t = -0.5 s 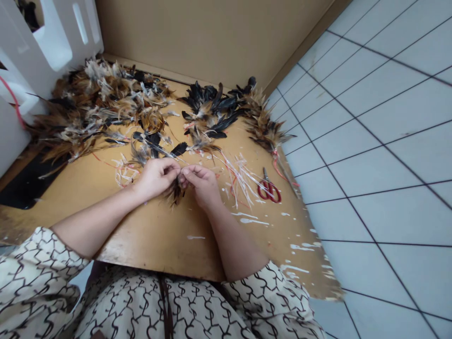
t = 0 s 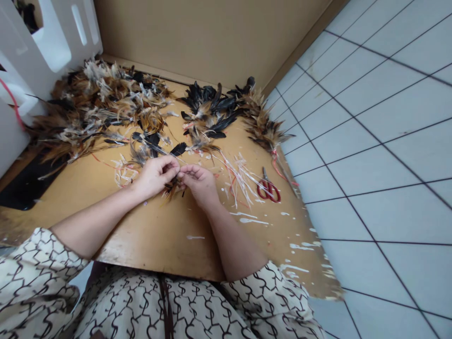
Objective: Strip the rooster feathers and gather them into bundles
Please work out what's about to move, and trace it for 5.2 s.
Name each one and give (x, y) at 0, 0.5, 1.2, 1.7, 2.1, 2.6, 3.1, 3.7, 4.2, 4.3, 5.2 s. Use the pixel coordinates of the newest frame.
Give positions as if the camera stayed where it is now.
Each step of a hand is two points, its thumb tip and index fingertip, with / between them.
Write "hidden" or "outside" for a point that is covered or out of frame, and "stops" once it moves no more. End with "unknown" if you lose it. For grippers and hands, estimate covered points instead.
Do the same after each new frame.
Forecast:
small brown feather bundle: (174, 185) (168, 187) (169, 186) (166, 187) (163, 186) (175, 188) (175, 187) (187, 165) (173, 167) (177, 160) (178, 184)
left hand: (179, 170)/(177, 173) (179, 170)/(180, 172) (181, 179)/(179, 183) (179, 174)/(178, 173) (175, 177)/(178, 170) (181, 177)/(179, 173) (179, 174)/(179, 175) (169, 168)/(171, 168) (171, 170)/(170, 168) (170, 169)/(170, 168) (172, 172)/(172, 174)
right hand: (175, 173)/(179, 172) (172, 176)/(178, 178) (177, 176)/(182, 177) (177, 179)/(182, 179) (177, 178)/(178, 182) (183, 175)/(179, 181) (183, 173)/(181, 180) (182, 172)/(182, 173) (174, 174)/(182, 184) (175, 171)/(183, 181) (183, 164)/(184, 178)

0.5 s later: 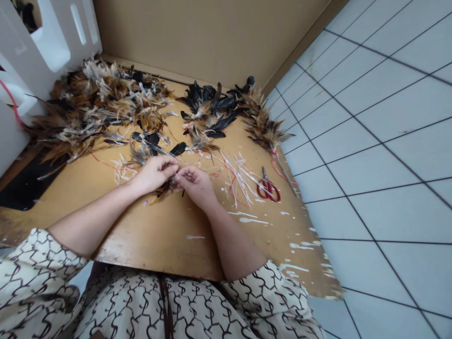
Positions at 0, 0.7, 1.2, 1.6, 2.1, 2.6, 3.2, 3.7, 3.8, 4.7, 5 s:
small brown feather bundle: (168, 186) (169, 186) (166, 187) (163, 186) (174, 188) (175, 187) (187, 164) (172, 167) (176, 160) (177, 184) (176, 184)
left hand: (179, 169)/(180, 171) (181, 178)/(179, 183) (179, 174)/(177, 173) (175, 177)/(178, 170) (181, 176)/(179, 173) (179, 173)/(179, 175) (169, 168)/(170, 168) (170, 169)/(170, 168) (170, 169)/(170, 168) (172, 172)/(172, 174) (170, 170)/(172, 172)
right hand: (172, 175)/(178, 178) (176, 176)/(182, 177) (176, 179)/(182, 178) (177, 178)/(178, 182) (182, 175)/(179, 181) (183, 173)/(181, 180) (182, 172)/(182, 173) (174, 174)/(182, 183) (175, 171)/(182, 181) (183, 164)/(183, 178) (181, 165)/(181, 180)

